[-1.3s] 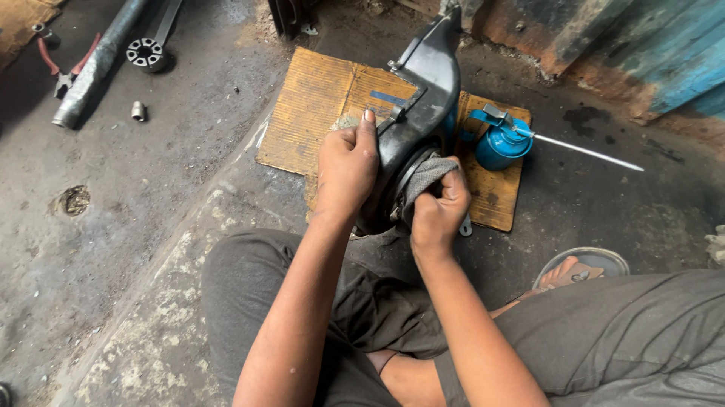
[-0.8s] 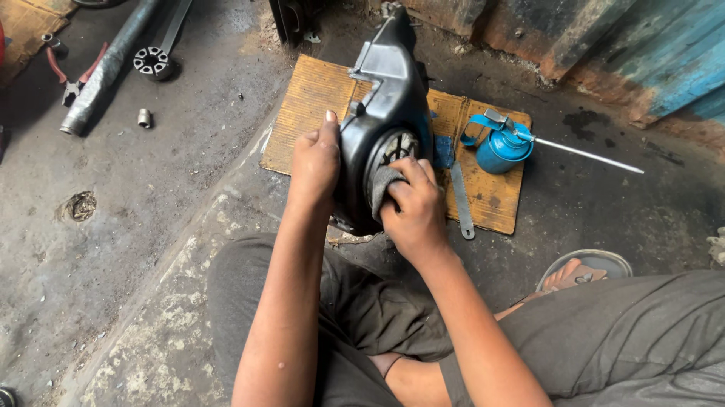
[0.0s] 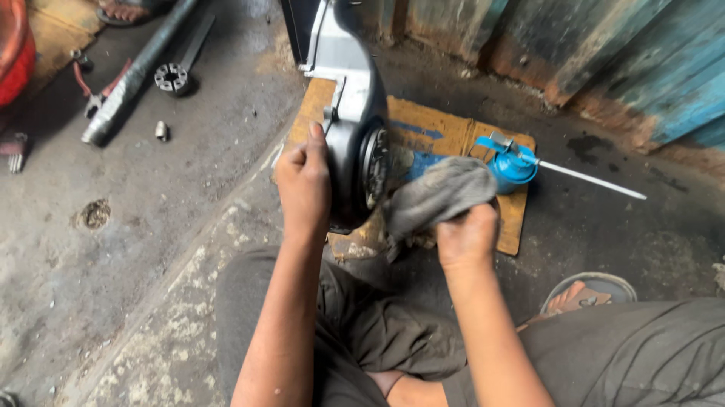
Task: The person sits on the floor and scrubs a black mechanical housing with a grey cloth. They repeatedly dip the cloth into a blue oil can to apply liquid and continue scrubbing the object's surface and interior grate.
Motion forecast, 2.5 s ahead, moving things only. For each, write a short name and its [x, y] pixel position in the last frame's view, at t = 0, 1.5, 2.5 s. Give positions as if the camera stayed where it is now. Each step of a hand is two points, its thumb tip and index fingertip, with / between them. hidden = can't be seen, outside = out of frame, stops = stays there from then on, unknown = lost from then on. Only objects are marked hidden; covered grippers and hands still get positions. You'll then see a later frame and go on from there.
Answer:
black mechanical housing with round grate: [351, 133] [318, 104] [380, 165]
grey cloth: [438, 194] [667, 212] outside
left hand: [315, 124]/[329, 167] [257, 154]/[267, 127] [413, 220]/[397, 223]
right hand: [477, 181]/[468, 168] outside outside

